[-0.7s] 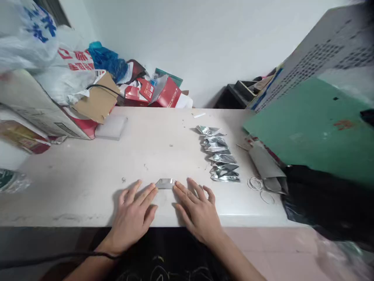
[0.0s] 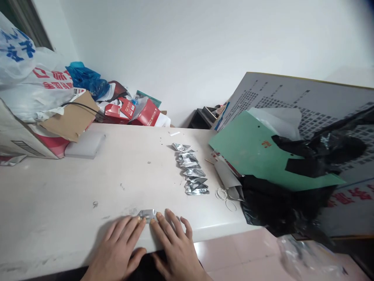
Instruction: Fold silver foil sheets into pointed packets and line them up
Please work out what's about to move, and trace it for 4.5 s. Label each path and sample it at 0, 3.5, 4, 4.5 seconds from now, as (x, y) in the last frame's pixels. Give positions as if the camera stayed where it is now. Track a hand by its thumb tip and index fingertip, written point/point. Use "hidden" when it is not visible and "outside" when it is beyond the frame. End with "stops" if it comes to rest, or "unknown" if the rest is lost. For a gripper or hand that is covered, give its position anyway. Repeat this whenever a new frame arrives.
single silver foil sheet: (147, 214) (169, 208) (167, 209) (165, 209)
left hand: (140, 242)/(145, 223) (168, 220)/(168, 216) (106, 143)/(105, 134) (104, 142)/(103, 134)

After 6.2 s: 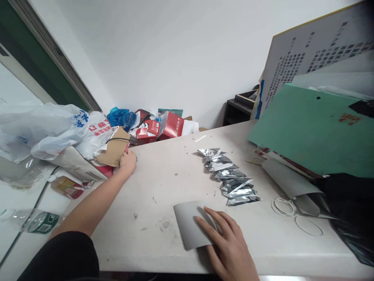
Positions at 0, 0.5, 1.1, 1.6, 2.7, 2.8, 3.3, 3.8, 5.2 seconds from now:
stack of silver foil sheets: (129, 162) (137, 163) (152, 166) (177, 201) (158, 172) (158, 171) (159, 171) (159, 171) (162, 178)
right hand: (213, 238)/(196, 218) (212, 237)/(194, 218) (205, 213)/(202, 195) (177, 186)/(177, 182) (167, 182)/(165, 171) (162, 183)/(162, 167) (160, 177)/(164, 171) (158, 178)/(159, 168) (162, 187)/(167, 181)

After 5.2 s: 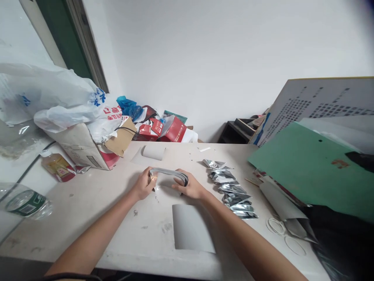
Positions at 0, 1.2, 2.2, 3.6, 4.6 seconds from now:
stack of silver foil sheets: (168, 177) (170, 179) (179, 182) (186, 178) (197, 185)
left hand: (157, 179)/(156, 175) (156, 182)/(156, 180) (169, 178)/(168, 179) (178, 160)/(183, 157) (189, 198)/(192, 178)
right hand: (170, 186)/(174, 181) (174, 180)/(173, 173) (186, 181)/(190, 185) (192, 180)/(195, 183) (193, 183)/(191, 180)

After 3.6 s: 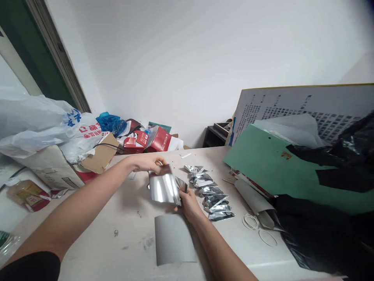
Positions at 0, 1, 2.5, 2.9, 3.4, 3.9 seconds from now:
stack of silver foil sheets: (166, 189) (175, 194) (172, 194) (172, 197) (171, 194) (169, 194)
left hand: (157, 172)/(162, 168) (168, 209)/(171, 188) (158, 209)/(181, 186) (156, 209)/(180, 189) (165, 186)/(170, 164) (165, 182)/(155, 186)
right hand: (171, 190)/(176, 192) (171, 193)/(171, 190) (182, 189)/(172, 187) (176, 196)/(172, 190) (180, 197)/(176, 193) (181, 197)/(177, 193)

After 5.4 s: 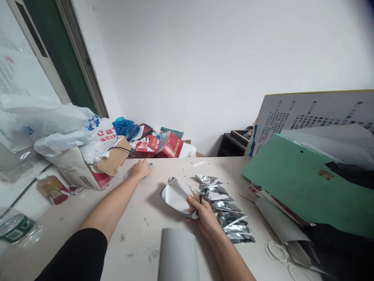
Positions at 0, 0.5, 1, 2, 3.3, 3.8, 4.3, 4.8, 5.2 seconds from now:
stack of silver foil sheets: (180, 197) (179, 199) (179, 199) (173, 209) (169, 213) (167, 199) (166, 191) (163, 193) (164, 193)
curled silver foil sheet: (146, 166) (137, 170) (136, 169) (182, 200) (173, 203) hidden hidden hidden hidden
left hand: (150, 167)/(146, 163) (142, 168)/(139, 164) (147, 170)/(144, 166) (180, 191)/(188, 185) (170, 197)/(165, 197) (163, 189)/(157, 189) (159, 190)/(153, 173) (160, 198)/(157, 189) (160, 196)/(158, 187)
right hand: (186, 194)/(188, 201) (183, 196)/(188, 204) (184, 196)/(187, 202) (180, 204)/(180, 205) (177, 206)/(181, 212) (177, 199)/(172, 189) (173, 196)/(173, 188) (166, 210)/(165, 188) (159, 207)/(178, 179)

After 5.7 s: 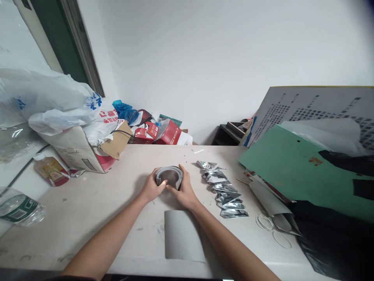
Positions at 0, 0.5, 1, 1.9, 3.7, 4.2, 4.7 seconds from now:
stack of silver foil sheets: (169, 176) (170, 176) (170, 177) (170, 176) (161, 157) (149, 159) (150, 154)
left hand: (166, 181)/(165, 171) (168, 182)/(166, 172) (167, 179)/(161, 172) (163, 179)/(160, 178) (153, 150)/(151, 148) (145, 149)/(147, 152) (146, 158)/(139, 153)
right hand: (168, 185)/(178, 166) (172, 182)/(179, 166) (171, 180)/(173, 175) (173, 180)/(173, 174) (169, 158)/(166, 156) (153, 159)/(152, 156) (152, 153)/(154, 155)

